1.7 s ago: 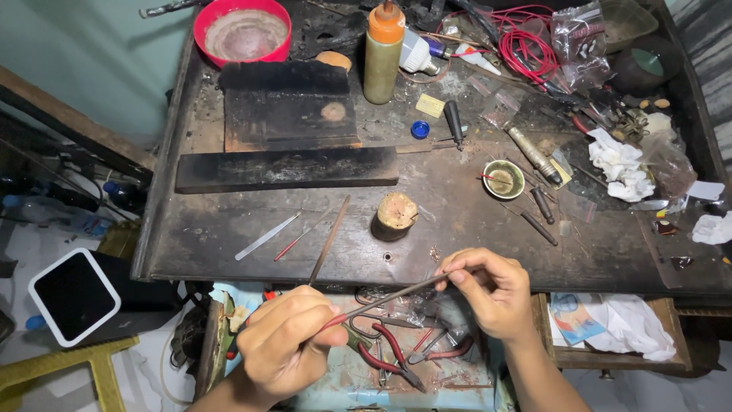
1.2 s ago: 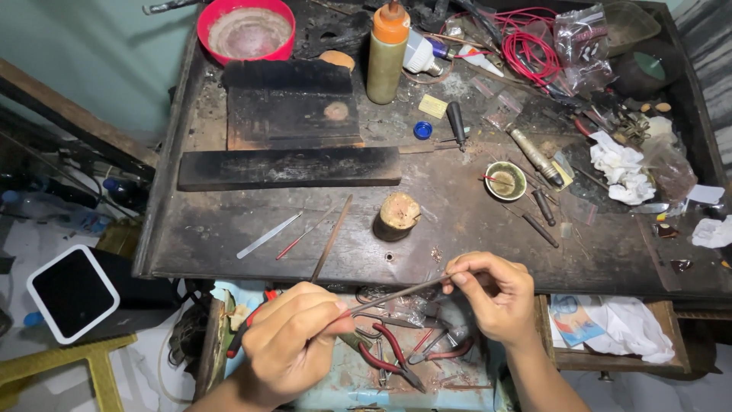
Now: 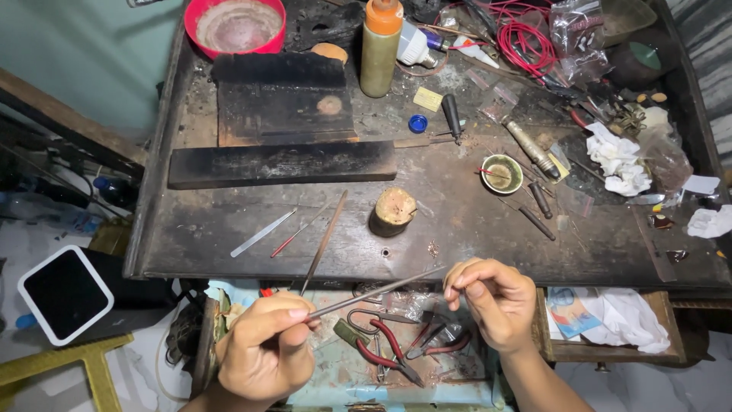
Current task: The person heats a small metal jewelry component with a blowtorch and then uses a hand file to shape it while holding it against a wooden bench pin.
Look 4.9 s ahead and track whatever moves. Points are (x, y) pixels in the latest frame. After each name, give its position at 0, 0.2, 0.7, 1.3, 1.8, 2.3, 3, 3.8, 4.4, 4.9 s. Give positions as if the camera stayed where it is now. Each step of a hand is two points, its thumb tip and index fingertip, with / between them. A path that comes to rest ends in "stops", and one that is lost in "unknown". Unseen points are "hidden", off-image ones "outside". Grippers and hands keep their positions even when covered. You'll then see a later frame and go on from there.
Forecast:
red-handled round needle file: (364, 296) (378, 296) (397, 281) (408, 285) (393, 292) (391, 291) (357, 277) (368, 269) (380, 279) (390, 279)
tiny metal jewelry piece: (452, 283) (455, 285) (463, 292) (465, 294) (455, 292) (456, 289) (431, 260) (431, 252) (434, 267) (442, 276)
left hand: (303, 332)/(296, 314) (308, 332)/(300, 315) (312, 328)/(313, 316) (318, 328)/(319, 316) (328, 351)/(321, 326) (329, 349)/(323, 325) (319, 267)/(320, 272) (325, 252)/(324, 253) (333, 258)/(327, 268) (331, 264)/(320, 282)
right hand: (470, 284)/(458, 288) (470, 284)/(460, 286) (471, 289)/(466, 288) (472, 294)/(469, 294) (467, 289)/(464, 288) (460, 289)/(462, 286) (441, 259)/(441, 261) (439, 252)/(438, 255) (440, 265)/(440, 268) (447, 278)/(447, 278)

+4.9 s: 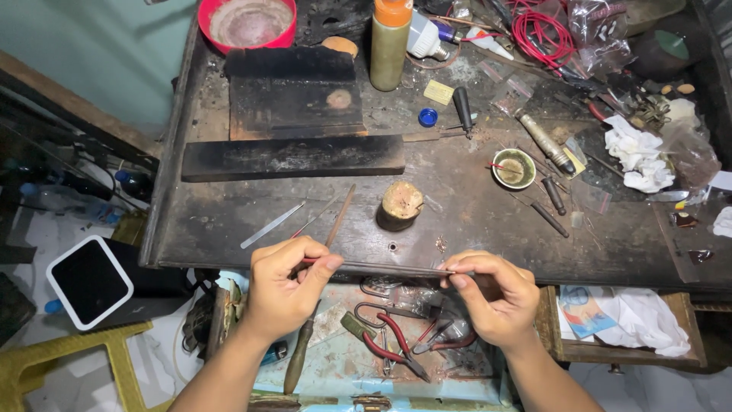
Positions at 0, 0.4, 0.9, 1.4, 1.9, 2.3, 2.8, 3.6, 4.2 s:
red-handled round needle file: (377, 267) (377, 267) (404, 305) (396, 334) (389, 347) (389, 347) (398, 329) (411, 302) (406, 303)
tiny metal jewelry piece: (448, 271) (450, 276) (468, 289) (467, 286) (445, 254) (441, 248) (435, 263) (435, 279) (436, 278)
left hand: (337, 257)/(326, 274) (337, 261)/(328, 281) (391, 305)/(374, 313) (377, 340)/(361, 338) (393, 304)/(380, 302) (416, 354)/(389, 333) (406, 356)/(393, 341) (394, 328)/(392, 323) (388, 324)/(388, 326)
right hand: (454, 273)/(453, 273) (457, 276)/(456, 276) (478, 288)/(466, 288) (478, 285)/(467, 287) (452, 254)/(449, 255) (449, 249)/(448, 251) (441, 263)/(441, 264) (443, 276)/(442, 277) (442, 275)/(440, 275)

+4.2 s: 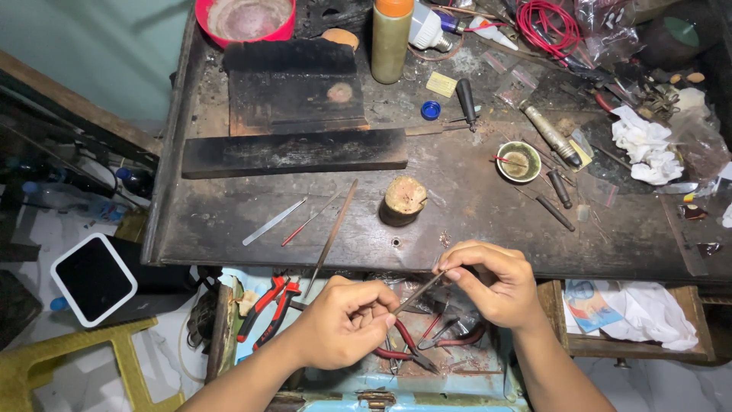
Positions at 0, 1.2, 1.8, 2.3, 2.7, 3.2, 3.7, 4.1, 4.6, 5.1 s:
flat rusty metal file: (334, 232) (334, 226) (338, 237) (390, 237) (394, 221) (397, 220) (399, 197) (376, 234) stops
tiny metal jewelry piece: (440, 272) (417, 232) (411, 218) (410, 219) (412, 219) (410, 219) (410, 222) (406, 267) (405, 263) (406, 256)
left hand: (392, 319)/(392, 321) (340, 275)/(316, 253) (339, 274)/(341, 248) (373, 290)/(382, 260) (377, 274)/(385, 244) (378, 271)/(389, 242) (380, 236)/(379, 198) (397, 261)/(400, 253) (394, 261)/(399, 258) (400, 262)/(404, 255)
right hand: (447, 269)/(444, 269) (419, 242)/(421, 236) (417, 227)/(417, 229) (416, 226)/(414, 229) (418, 226)/(416, 229) (416, 227)/(415, 230) (415, 231)/(413, 229) (413, 273)/(409, 267) (409, 273)/(410, 258) (410, 260)/(414, 258)

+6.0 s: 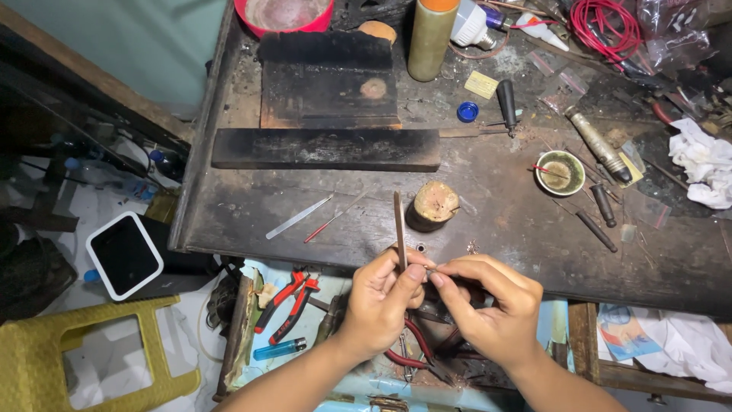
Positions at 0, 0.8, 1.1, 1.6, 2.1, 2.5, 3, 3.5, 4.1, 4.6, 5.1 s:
red-handled round needle file: hidden hidden (540, 308) (550, 265) (558, 259) (559, 257) (560, 258) (561, 262) stops
flat rusty metal file: (400, 240) (413, 261) (421, 254) (425, 251) (429, 246) (435, 230) (442, 219) (442, 219) (432, 235) (444, 213) (450, 207)
tiny metal jewelry piece: (430, 269) (432, 271) (434, 266) (451, 214) stops
left hand: (421, 269)/(430, 271) (420, 269)/(433, 269) (424, 267)/(438, 265) (411, 290)/(418, 252) (412, 277)/(425, 248) (422, 259)/(433, 233) (429, 246)/(443, 221) (429, 246)/(443, 222) (419, 265)/(431, 236) (431, 239)/(445, 215) (434, 233)/(448, 211)
right hand: (436, 273)/(440, 274) (436, 274)/(441, 277) (439, 267)/(444, 276) (457, 216)/(471, 236) (460, 216)/(476, 235) (459, 215)/(476, 234) (462, 215)/(477, 236) stops

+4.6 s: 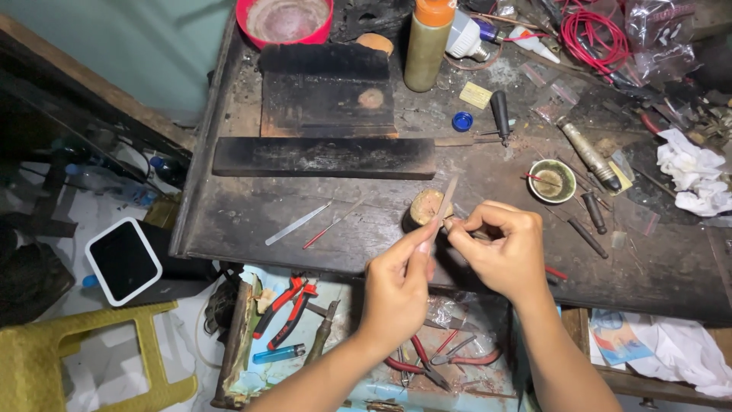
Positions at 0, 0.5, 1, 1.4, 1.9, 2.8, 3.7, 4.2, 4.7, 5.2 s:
flat rusty metal file: (438, 220) (444, 214) (442, 237) (443, 237) (432, 229) (423, 257) (425, 248) (431, 238) (438, 224) (444, 215)
tiny metal jewelry piece: (446, 222) (447, 221) (460, 289) (462, 294) (453, 274) (446, 222) stops
left hand: (425, 245)/(440, 222) (429, 239)/(442, 218) (452, 291)/(461, 283) (451, 296)/(460, 288) (442, 279)/(451, 272) (404, 285)/(417, 261) (407, 280)/(420, 255) (418, 270)/(429, 243) (426, 250)/(437, 225) (431, 239)/(443, 217)
right hand: (458, 225)/(475, 243) (458, 226)/(476, 244) (462, 296)/(474, 301) (460, 297)/(474, 305) (454, 279)/(466, 295) (455, 225)/(467, 241) (454, 224)/(473, 243) stops

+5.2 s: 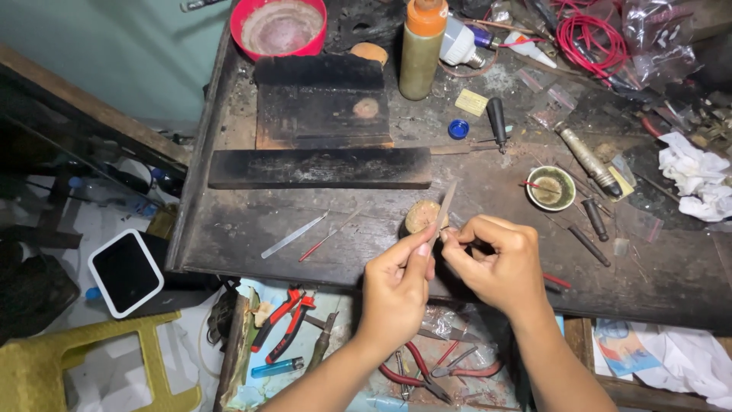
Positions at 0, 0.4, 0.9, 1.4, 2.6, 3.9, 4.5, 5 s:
flat rusty metal file: (439, 223) (440, 242) (441, 245) (429, 234) (422, 265) (428, 234) (391, 274) (414, 250)
tiny metal jewelry piece: (443, 230) (450, 291) (455, 299) (447, 285) (443, 230) (443, 232) (435, 244) (434, 243)
left hand: (426, 249)/(438, 225) (441, 293)/(451, 285) (443, 302)/(454, 297) (433, 287)/(442, 284) (404, 298)/(416, 269) (420, 262)/(428, 237) (381, 309)/(385, 285) (398, 288)/(406, 262)
right hand: (453, 234)/(471, 253) (449, 295)/(463, 304) (458, 298)/(465, 309) (450, 294)/(459, 282) (447, 233)/(460, 251) (447, 239)/(456, 250) (439, 252)/(439, 252) (441, 250)/(441, 252)

